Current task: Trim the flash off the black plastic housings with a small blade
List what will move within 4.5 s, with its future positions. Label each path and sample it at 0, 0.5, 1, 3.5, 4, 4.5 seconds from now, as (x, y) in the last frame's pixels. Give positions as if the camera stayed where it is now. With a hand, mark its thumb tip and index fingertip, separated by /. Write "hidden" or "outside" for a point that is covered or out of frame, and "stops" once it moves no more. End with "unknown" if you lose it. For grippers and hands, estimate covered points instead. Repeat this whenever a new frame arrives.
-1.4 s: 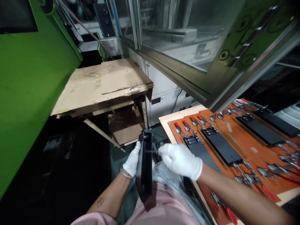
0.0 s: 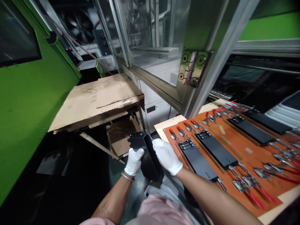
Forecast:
black plastic housing: (147, 156) (147, 163) (152, 157) (141, 149) (138, 150) (135, 152)
small trimming blade: (150, 137) (164, 139) (170, 167) (147, 164) (145, 164) (152, 150)
left hand: (144, 148)/(145, 143) (140, 145)/(143, 145) (150, 142)/(157, 149) (133, 135)/(139, 136) unknown
right hand: (154, 142)/(156, 150) (166, 144)/(164, 148) (177, 174)/(176, 176) (157, 161)/(157, 166) (153, 163)/(153, 167) (158, 155)/(155, 157)

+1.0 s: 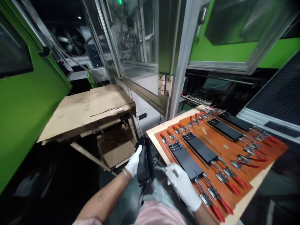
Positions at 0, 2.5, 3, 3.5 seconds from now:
black plastic housing: (145, 161) (134, 154) (131, 156) (128, 158)
small trimming blade: (160, 167) (140, 166) (138, 167) (144, 152)
left hand: (142, 147)/(149, 153) (126, 142)/(131, 143) unknown
right hand: (166, 172)/(166, 175) (149, 162)/(149, 167) (145, 165)/(145, 169) (149, 157)/(146, 159)

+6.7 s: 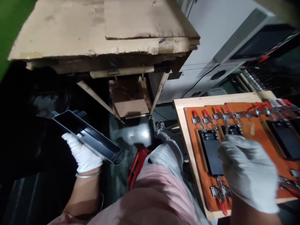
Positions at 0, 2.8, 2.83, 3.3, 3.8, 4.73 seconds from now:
black plastic housing: hidden (174, 131) (174, 130) (180, 144) (187, 153) (205, 178)
small trimming blade: (227, 129) (207, 166) (209, 163) (213, 198) (238, 155) (213, 178)
right hand: (214, 141)/(215, 138) (215, 177)/(209, 174) (215, 176)/(210, 174) (232, 199)/(230, 214) (255, 163)/(251, 171) (220, 160)/(215, 150)

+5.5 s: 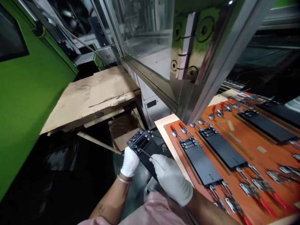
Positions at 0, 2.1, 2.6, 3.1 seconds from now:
black plastic housing: (149, 156) (149, 149) (151, 151) hidden
small trimming blade: (147, 155) (152, 156) (161, 139) (157, 144)
right hand: (156, 159)/(152, 156) (161, 154)/(156, 160) (166, 150)/(160, 154) (161, 154)/(156, 159)

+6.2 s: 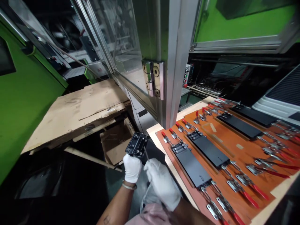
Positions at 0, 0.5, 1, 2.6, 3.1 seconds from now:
black plastic housing: hidden hidden (143, 147) (133, 162) (134, 165)
small trimming blade: (147, 156) (131, 167) (155, 169) hidden (146, 164)
right hand: (146, 166)/(141, 171) (138, 167)/(132, 165) (161, 162)/(153, 157) unknown

